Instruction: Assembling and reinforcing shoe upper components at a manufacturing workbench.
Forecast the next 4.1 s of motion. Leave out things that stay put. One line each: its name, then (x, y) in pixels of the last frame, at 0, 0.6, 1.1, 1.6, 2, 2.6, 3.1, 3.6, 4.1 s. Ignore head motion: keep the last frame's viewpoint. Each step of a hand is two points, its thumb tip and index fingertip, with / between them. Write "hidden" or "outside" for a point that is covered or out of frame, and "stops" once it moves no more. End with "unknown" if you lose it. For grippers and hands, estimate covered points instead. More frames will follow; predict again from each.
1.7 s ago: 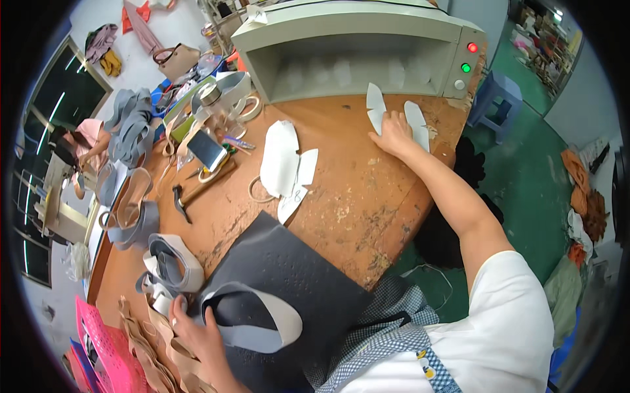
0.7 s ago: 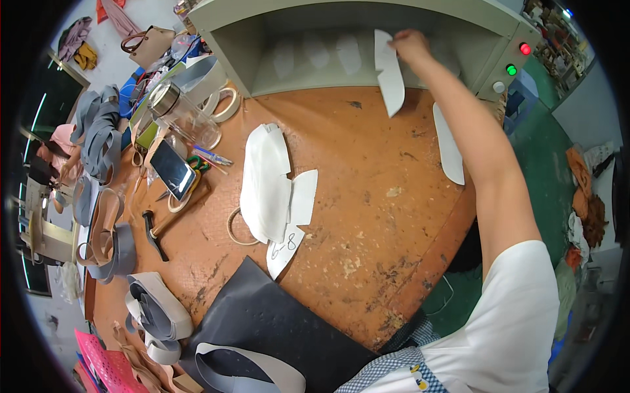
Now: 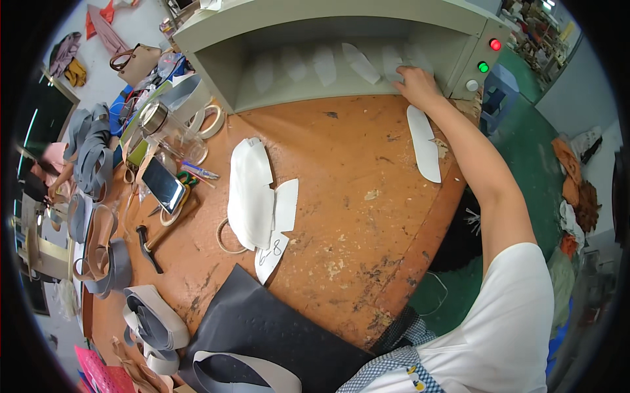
white notched reinforcement piece: (392, 61) (394, 59) (401, 65) (344, 377) outside (298, 388) (278, 388) (278, 385) (263, 392)
grey shoe upper loop: (246, 375) (246, 375) (246, 375) (246, 375) (246, 375) (241, 372) (234, 376) (233, 376) (229, 378)
left hand: outside outside outside (350, 378)/(309, 355) outside (288, 387)/(282, 379) (274, 391)/(278, 375) (274, 391)/(279, 377) outside/(267, 386)
right hand: (398, 82)/(401, 74) (394, 78)/(391, 78) (405, 69)/(407, 71) (362, 359)/(363, 352) (352, 352)/(344, 380) outside/(292, 373) (285, 390)/(268, 371) (284, 389)/(268, 372) (265, 389)/(260, 378)

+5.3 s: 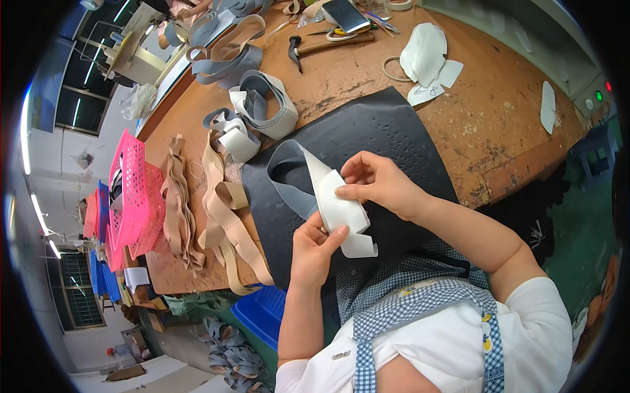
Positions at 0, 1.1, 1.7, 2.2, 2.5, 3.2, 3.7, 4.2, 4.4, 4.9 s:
white notched reinforcement piece: (345, 213) (346, 199) (358, 208) (352, 204) (358, 207) (370, 213) (356, 197) (353, 178) (342, 175) (336, 192)
grey shoe upper loop: (307, 187) (325, 166) (346, 163) (350, 164) (355, 165) (358, 174) (346, 172) (338, 161) (335, 155) (329, 173)
left hand: (347, 226)/(344, 206) (319, 226)/(322, 230) (350, 217)/(345, 214) (352, 200)/(340, 189) (355, 199)/(347, 190) (356, 202)/(354, 185) (313, 178)/(331, 175) (363, 199)/(358, 179) (358, 193)/(351, 177) (306, 196)/(312, 184)
right hand: (340, 195)/(342, 173) (365, 213)/(347, 186) (369, 185)/(368, 192) (369, 222)/(363, 212) (374, 221)/(366, 213) (387, 228)/(379, 216) (369, 188)/(384, 191) (360, 151)/(374, 170) (351, 149)/(362, 167) (342, 187)/(353, 193)

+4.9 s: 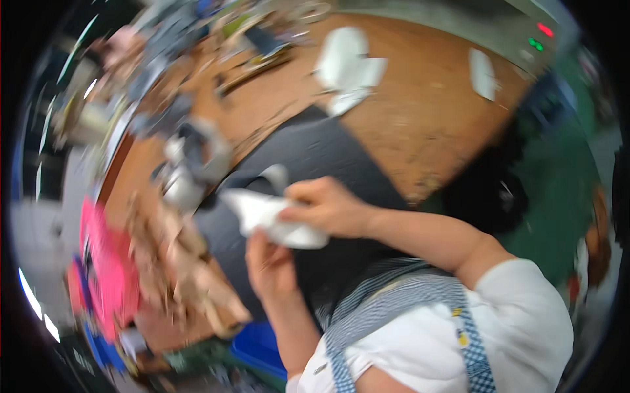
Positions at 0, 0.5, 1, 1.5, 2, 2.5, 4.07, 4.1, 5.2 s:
white notched reinforcement piece: (441, 13) (441, 13) (441, 13) (441, 13) (441, 13) (441, 13) (441, 13) (441, 13) (390, 159)
white notched reinforcement piece: (279, 221) (260, 228) (280, 245) (257, 285) (284, 190) hidden hidden hidden hidden
grey shoe upper loop: (268, 204) (249, 209) (280, 216) (321, 276) (278, 149) (301, 109) stops
grey shoe upper loop: hidden hidden hidden hidden hidden (168, 216) (283, 203) stops
grey shoe upper loop: (179, 185) (179, 185) (179, 185) (179, 185) (179, 185) (166, 191) (184, 195) (184, 191) (191, 205)
left hand: (254, 231)/(257, 218) (222, 238)/(233, 222) (261, 234)/(259, 221) (266, 308)/(282, 288) (251, 213)/(204, 191) (182, 210)/(181, 212) (217, 212)/(206, 200) (219, 210)/(206, 194) (383, 174)/(402, 175)
right hand: (279, 216)/(294, 218) (272, 215)/(292, 222) (308, 253)/(328, 247) (327, 208)/(298, 248) (298, 79)/(278, 72) (213, 145)/(212, 145) (422, 61)/(423, 64) (436, 47)/(437, 49) (424, 181)/(411, 169)

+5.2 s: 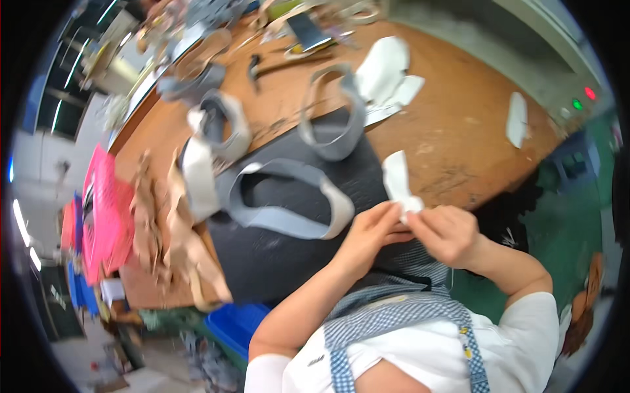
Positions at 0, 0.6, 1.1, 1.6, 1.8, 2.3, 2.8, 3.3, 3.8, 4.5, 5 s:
white notched reinforcement piece: (401, 187) (502, 58) (493, 53) stops
white notched reinforcement piece: (473, 30) (473, 30) (463, 21) (463, 17) (468, 18) (470, 33) (393, 268) (330, 256) (350, 225) (359, 226) (318, 223)
grey shoe upper loop: (290, 198) (290, 198) (290, 198) (290, 198) (290, 198) (290, 198) (290, 198) (290, 198) (290, 198) (281, 198) (272, 207)
left hand: (390, 200)/(409, 204) (370, 250)/(375, 242) (367, 246)/(371, 239) (370, 247)/(374, 239) (373, 246)/(377, 238) (392, 239)/(397, 230) (415, 240)/(410, 227) (334, 223)/(349, 225) (367, 211)/(373, 194) (329, 236)/(316, 224) (307, 219)/(321, 208)
right hand: (427, 216)/(418, 203) (508, 43)/(505, 34) (450, 41)/(456, 41) (449, 42)/(447, 39) (459, 41)/(456, 37) (474, 50)/(470, 53) (421, 222)/(421, 215) (394, 194)/(391, 214) (357, 236)/(376, 201) (373, 206)/(363, 187) (328, 224)/(325, 198)

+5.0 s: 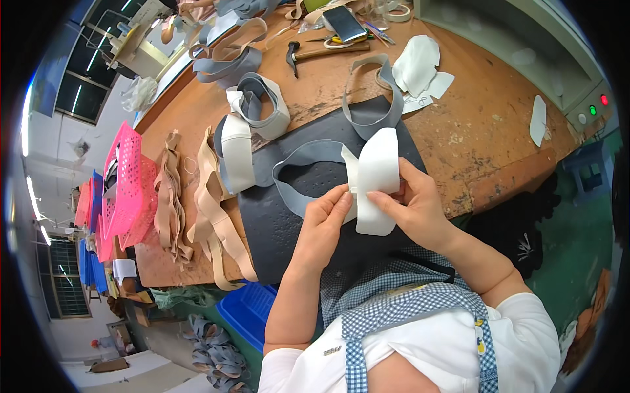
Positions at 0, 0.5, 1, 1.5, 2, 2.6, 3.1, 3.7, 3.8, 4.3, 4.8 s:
white notched reinforcement piece: (377, 183) (370, 185) (351, 199) (338, 214) (336, 213) (325, 196) (350, 200) (366, 213) (360, 209) (345, 195) (350, 201)
grey shoe upper loop: (315, 179) (313, 178) (304, 184) (303, 189) (312, 190) (340, 162) (360, 173) (367, 174) (365, 175) (374, 174) (374, 176)
left hand: (351, 191)/(364, 183) (356, 200)/(363, 191) (343, 226)/(348, 212) (340, 230)/(337, 207) (333, 237)/(329, 218) (317, 223)/(314, 224) (320, 208)/(317, 204) (366, 242)/(358, 243) (342, 226)/(331, 220) (354, 198)/(342, 176) (347, 188)/(341, 175)
right hand: (373, 196)/(372, 171) (368, 196)/(369, 179) (346, 188)/(346, 167) (331, 195)/(330, 173) (333, 182)/(336, 158) (347, 206)/(329, 177) (355, 182)/(353, 192) (353, 182)/(353, 194) (351, 178)/(347, 195) (363, 225)/(355, 210) (366, 219)/(355, 217)

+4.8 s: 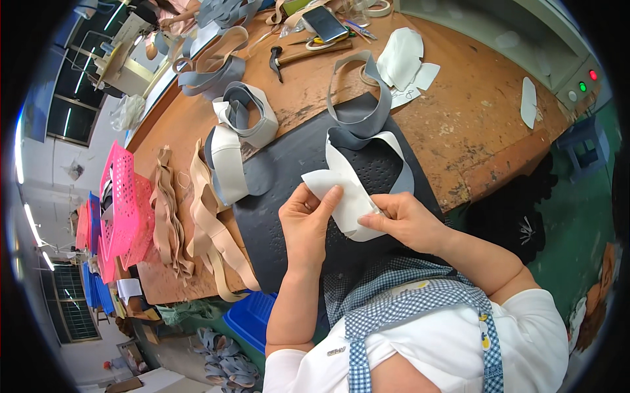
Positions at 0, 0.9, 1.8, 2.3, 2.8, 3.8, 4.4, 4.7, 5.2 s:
white notched reinforcement piece: (345, 203) (333, 206) (313, 186) (319, 211) (321, 219) (293, 253) (286, 265) (253, 182) (329, 186)
grey shoe upper loop: (367, 175) (322, 181) (312, 176) (307, 192) (304, 206) (299, 248) (316, 267) (275, 186) (303, 179)
left hand: (340, 190)/(333, 177) (297, 185)/(303, 174) (316, 200)/(311, 187) (288, 203)/(295, 192) (302, 212)/(304, 193) (300, 250)/(307, 234) (271, 261)/(274, 243) (238, 234)/(209, 213) (291, 248)/(255, 235)
right hand: (362, 219)/(351, 218) (345, 202)/(359, 204) (310, 157)/(328, 176) (319, 196)/(332, 204) (336, 227)/(349, 221) (324, 158)/(332, 192) (357, 256)/(346, 269) (319, 119)/(310, 114) (295, 121)/(280, 118)

